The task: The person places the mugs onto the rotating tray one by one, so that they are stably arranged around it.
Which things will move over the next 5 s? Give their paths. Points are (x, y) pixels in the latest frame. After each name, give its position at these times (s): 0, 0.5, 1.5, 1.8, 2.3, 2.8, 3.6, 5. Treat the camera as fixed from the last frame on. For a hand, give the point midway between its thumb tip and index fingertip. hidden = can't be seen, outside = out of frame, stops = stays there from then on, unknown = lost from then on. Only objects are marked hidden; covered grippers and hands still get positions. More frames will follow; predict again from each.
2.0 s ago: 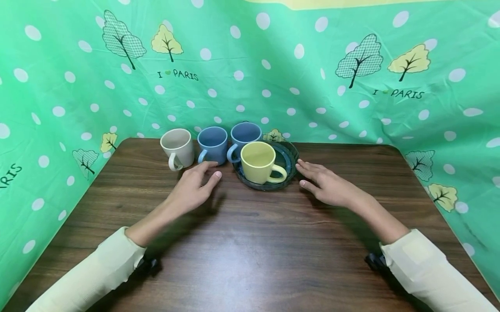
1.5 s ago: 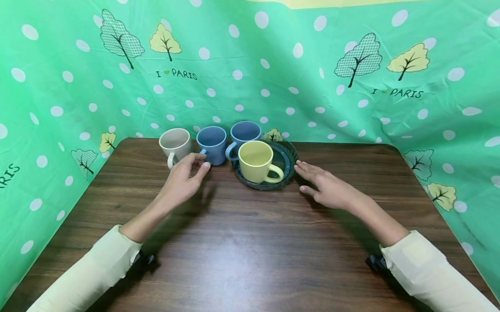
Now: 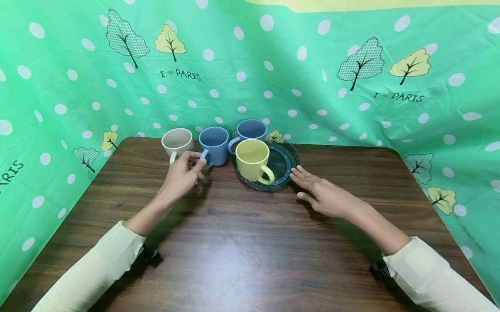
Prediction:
yellow mug: hidden hidden (247, 154) (247, 152) (246, 151) (246, 149) (246, 146) (247, 143)
blue mug: hidden hidden (259, 132) (262, 133) (264, 134) (268, 135) (271, 135) (274, 135)

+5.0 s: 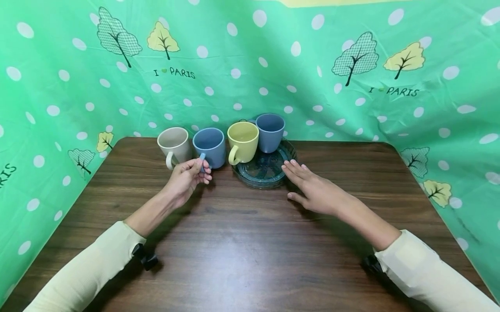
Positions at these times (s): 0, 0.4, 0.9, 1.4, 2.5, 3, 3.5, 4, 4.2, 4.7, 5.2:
blue mug: (209, 147) (209, 149) (208, 149) (207, 152) (208, 151) (212, 151) (218, 150) (225, 149) (228, 149) (233, 148) (238, 147)
yellow mug: (243, 141) (243, 141) (243, 141) hidden (247, 137) (249, 136) (250, 135) (250, 134) hidden hidden hidden
blue mug: (270, 133) (271, 133) (271, 133) hidden (277, 136) (278, 137) (279, 137) (280, 138) hidden hidden hidden
left hand: (212, 164) (211, 166) (209, 168) (206, 171) (207, 171) (211, 171) (216, 171) (223, 171) (226, 170) (231, 168) (237, 166)

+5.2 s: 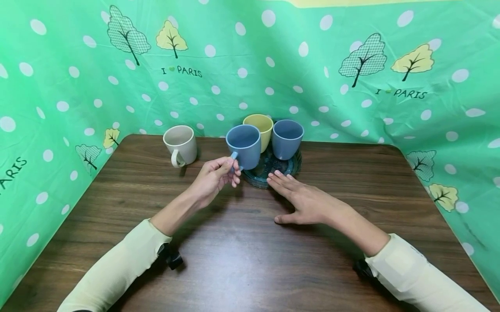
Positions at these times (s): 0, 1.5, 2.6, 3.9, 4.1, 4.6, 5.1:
left hand: (243, 165) (263, 171) (269, 172) (244, 171) (238, 170) (230, 168) (221, 167)

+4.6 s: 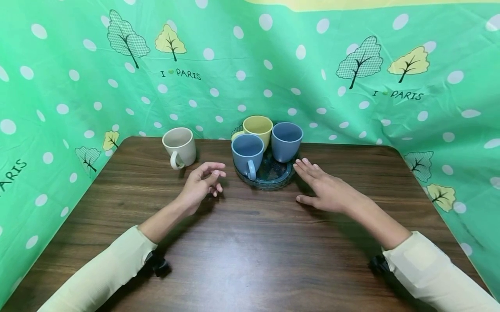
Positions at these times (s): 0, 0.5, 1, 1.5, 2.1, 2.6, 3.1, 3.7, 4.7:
left hand: (228, 170) (220, 169) (210, 170) (203, 170) (195, 170) (186, 168) (180, 168) (174, 163) (187, 157)

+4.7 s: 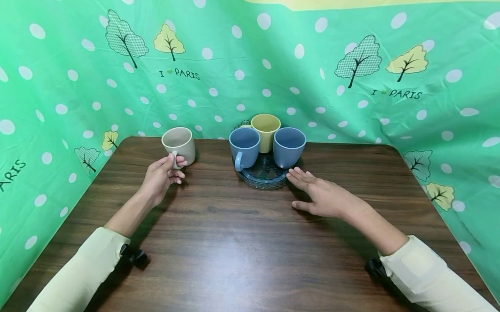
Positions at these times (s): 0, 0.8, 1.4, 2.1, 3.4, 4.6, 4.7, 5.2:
off-white mug: (179, 146) (179, 146) (182, 146) (187, 153) (196, 164) (206, 167) (207, 168) (217, 169)
left hand: (186, 157) (184, 157) (185, 160) (187, 170) (191, 182) (195, 189) (196, 190) (205, 190)

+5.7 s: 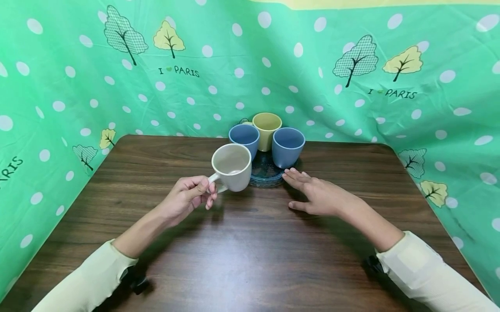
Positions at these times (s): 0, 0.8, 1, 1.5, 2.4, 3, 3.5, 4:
off-white mug: (232, 167) (243, 163) (246, 161) (251, 159) (260, 156) (264, 157) stops
left hand: (218, 188) (230, 183) (233, 182) (239, 179) (251, 175) (262, 176) (268, 175) (281, 174)

